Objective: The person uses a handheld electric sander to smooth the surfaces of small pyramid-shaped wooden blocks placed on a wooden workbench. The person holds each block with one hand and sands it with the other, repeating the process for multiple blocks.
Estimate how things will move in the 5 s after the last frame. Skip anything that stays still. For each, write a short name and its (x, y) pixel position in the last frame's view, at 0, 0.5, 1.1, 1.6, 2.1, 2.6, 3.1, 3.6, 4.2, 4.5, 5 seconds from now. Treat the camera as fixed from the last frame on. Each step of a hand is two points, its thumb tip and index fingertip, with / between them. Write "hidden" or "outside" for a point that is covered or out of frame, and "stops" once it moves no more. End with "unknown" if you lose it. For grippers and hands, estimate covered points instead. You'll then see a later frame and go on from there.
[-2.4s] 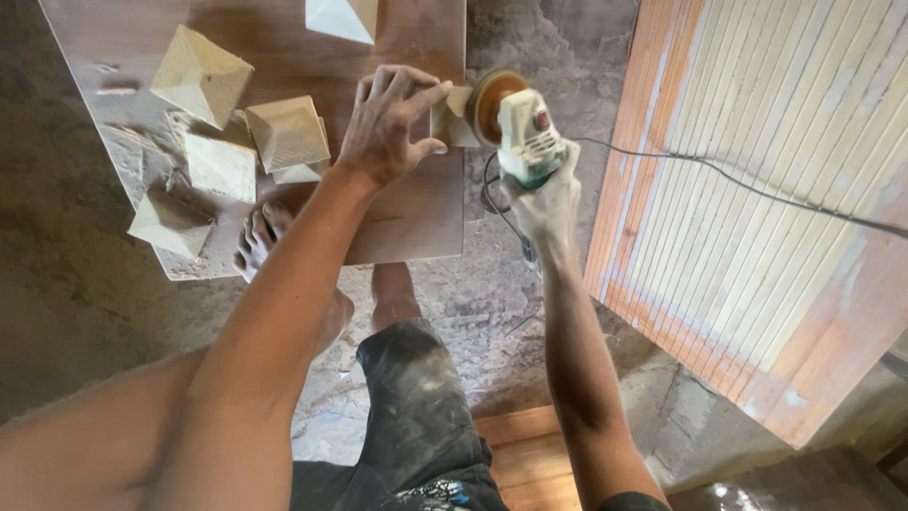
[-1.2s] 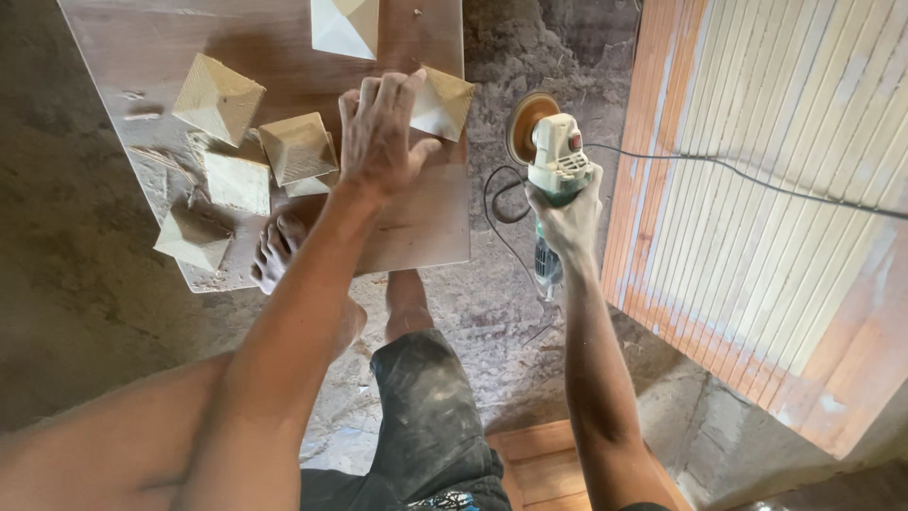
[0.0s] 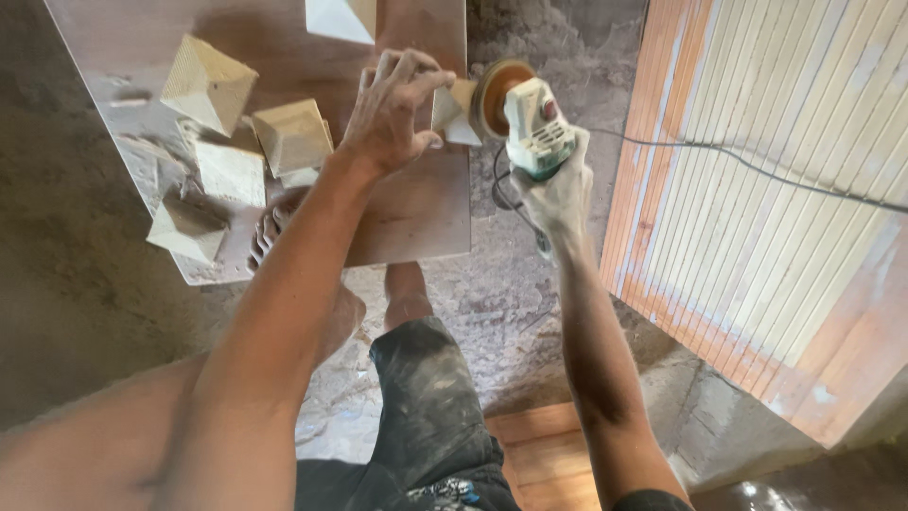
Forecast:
green and white electric disc sander: (535, 131) (529, 130) (525, 135) (530, 132) (530, 135) (530, 131) (551, 136) (553, 137) (532, 131) stops
left hand: (440, 144)/(453, 79) (439, 144)/(452, 80) (440, 142)/(453, 77) (438, 143)/(451, 76) (439, 145)/(451, 76) (440, 139)/(452, 72) (423, 131)/(447, 68) (443, 139)/(443, 70) stops

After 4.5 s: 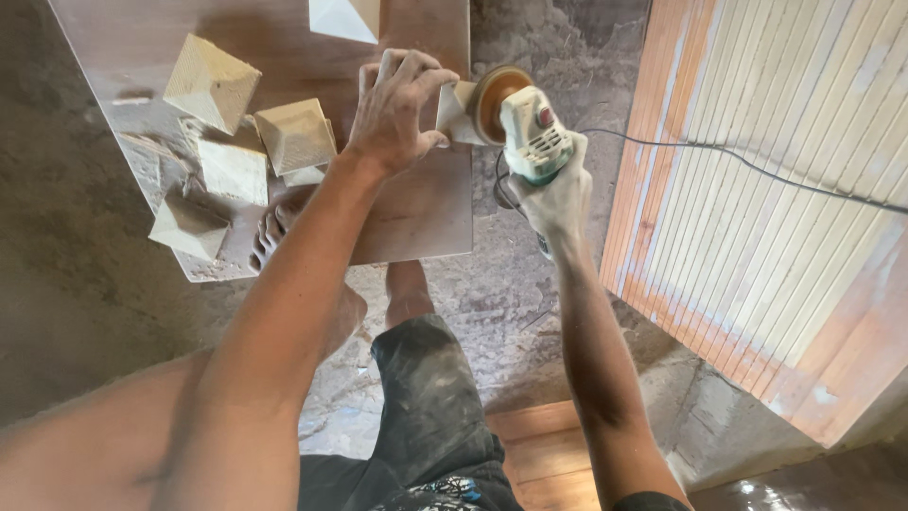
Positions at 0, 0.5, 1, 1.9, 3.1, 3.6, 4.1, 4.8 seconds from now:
left hand: (446, 147)/(455, 81) (448, 148)/(457, 81) (444, 149)/(454, 79) (443, 148)/(452, 81) (450, 145)/(456, 63) (449, 148)/(452, 71) stops

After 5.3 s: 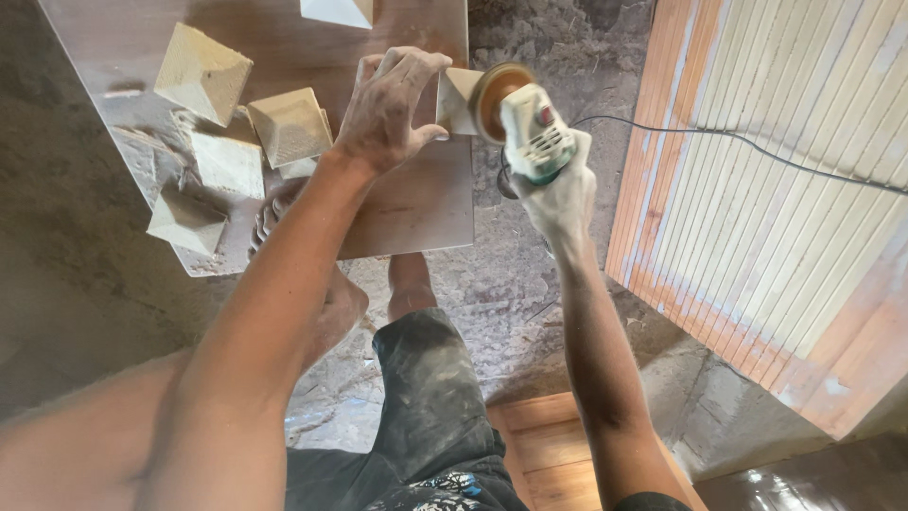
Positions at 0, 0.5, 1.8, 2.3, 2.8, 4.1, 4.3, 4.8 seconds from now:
green and white electric disc sander: (535, 135) (557, 135) (532, 120) (536, 121) (526, 129) (572, 140) (561, 134) (522, 130)
pyramid-shaped wooden block: (460, 102) (462, 103) (449, 97) (454, 97) (449, 101) (437, 96) (444, 100) (443, 108)
left hand: (442, 139)/(443, 65) (439, 132)/(449, 57) (442, 139)/(434, 54) (444, 141)/(436, 58) (442, 138)/(436, 52) (444, 135)/(415, 46) (442, 146)/(418, 57) (439, 143)/(432, 48)
right hand: (520, 169)/(557, 138) (536, 170)/(574, 140) (513, 161)/(556, 121) (519, 158)/(557, 127) (513, 166)/(555, 130) (546, 164)/(587, 142) (534, 166)/(575, 142) (515, 166)/(551, 125)

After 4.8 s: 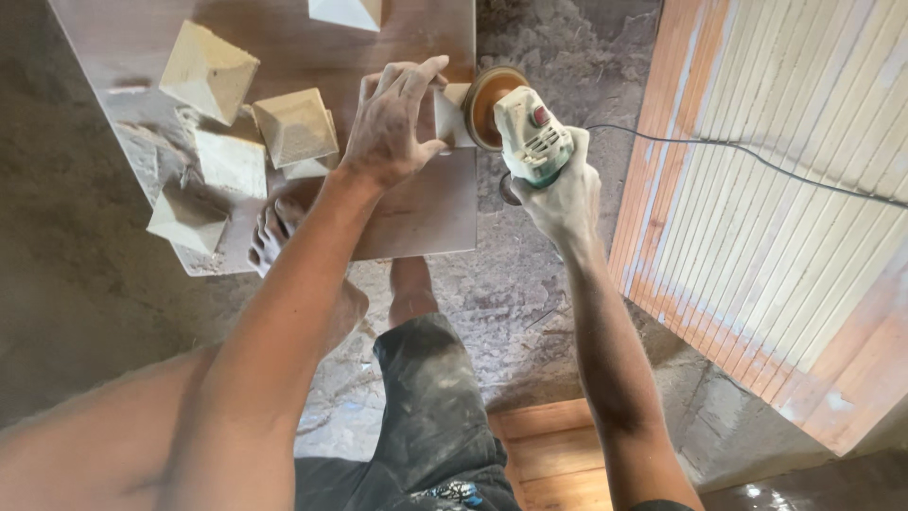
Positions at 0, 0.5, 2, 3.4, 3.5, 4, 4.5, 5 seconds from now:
green and white electric disc sander: (532, 138) (543, 131) (591, 177) (547, 131) (539, 138) (586, 152) (529, 144) (540, 131)
pyramid-shaped wooden block: (454, 115) (460, 115) (450, 97) (456, 109) (456, 106) (454, 109) (449, 122) (457, 109)
left hand: (449, 149)/(445, 55) (449, 152)/(441, 56) (454, 143)/(424, 53) (451, 151)/(440, 57) (452, 144)/(443, 50) (449, 161)/(437, 58) (448, 154)/(447, 63) (454, 154)/(452, 74)
right hand: (524, 173)/(561, 133) (524, 170)/(564, 133) (564, 201)/(601, 183) (526, 166)/(564, 136) (524, 175)/(564, 139) (555, 177)/(600, 157) (514, 182)/(555, 142) (522, 173)/(560, 138)

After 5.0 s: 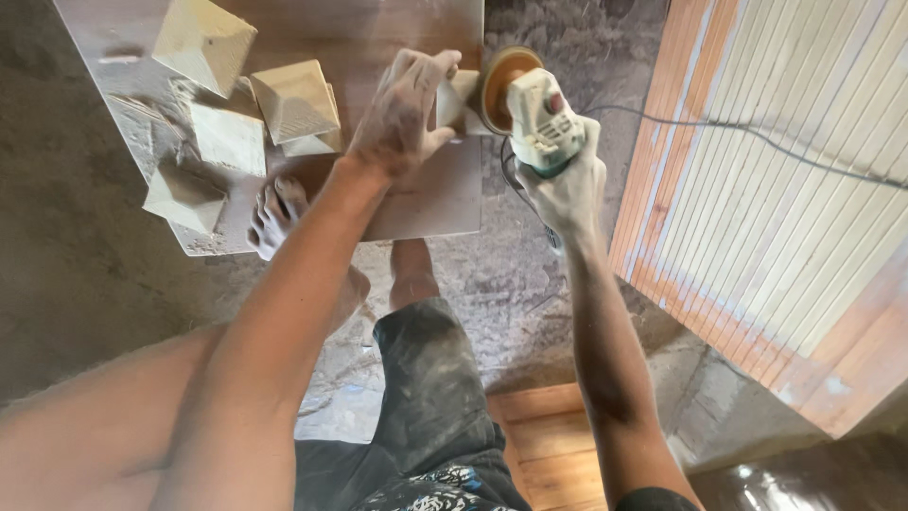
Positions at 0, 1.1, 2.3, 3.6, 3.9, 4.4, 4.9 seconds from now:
green and white electric disc sander: (542, 124) (577, 193) (533, 176) (528, 159) (518, 182) (525, 154) (537, 194)
pyramid-shaped wooden block: (460, 102) outside stops
pyramid-shaped wooden block: (295, 101) (308, 125) (474, 109) (493, 107) (493, 108) (494, 113) (480, 109)
left hand: (455, 148)/(453, 65) (352, 136)/(320, 51) (461, 153)/(471, 92) (472, 153)/(474, 90) stops
right hand: (523, 166)/(562, 131) (550, 208)/(565, 188) (514, 188)/(522, 164) (509, 167)/(513, 122) (504, 196)/(508, 148) (509, 162)/(513, 110) (516, 205)/(530, 158)

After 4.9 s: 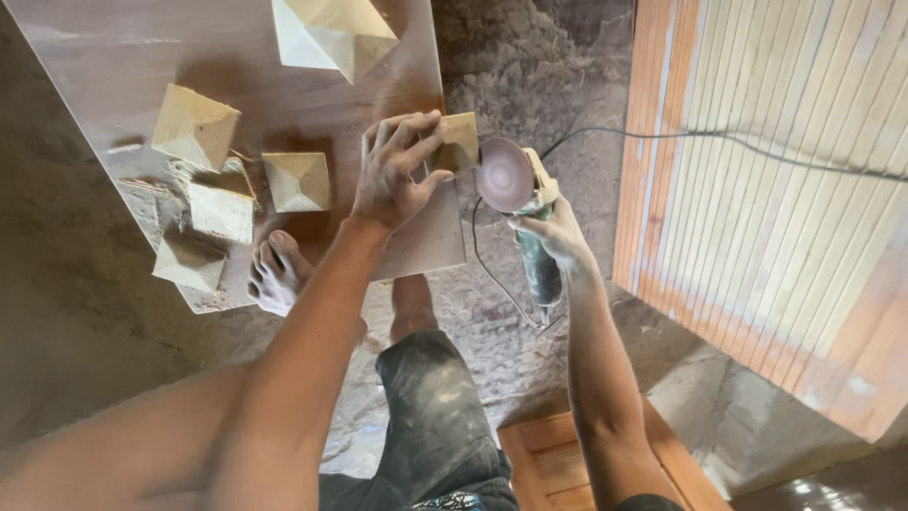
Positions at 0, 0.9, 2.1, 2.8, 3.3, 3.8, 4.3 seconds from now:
green and white electric disc sander: (529, 210) (531, 198) (534, 203) (519, 174) (519, 197) (522, 191) (538, 187)
pyramid-shaped wooden block: (453, 142) (458, 133) (452, 142) (469, 149) stops
left hand: (454, 180)/(450, 122) (459, 173)/(452, 121) (460, 174)/(432, 111) (454, 189)/(470, 130) (455, 184)/(470, 122) (460, 183)/(473, 121) (461, 186)/(469, 128)
right hand: (509, 223)/(521, 176) (517, 218)/(548, 178) (518, 214)/(529, 183) (501, 186)/(497, 168) (504, 213)/(510, 168) (505, 203)/(510, 162) (519, 207)/(541, 167)

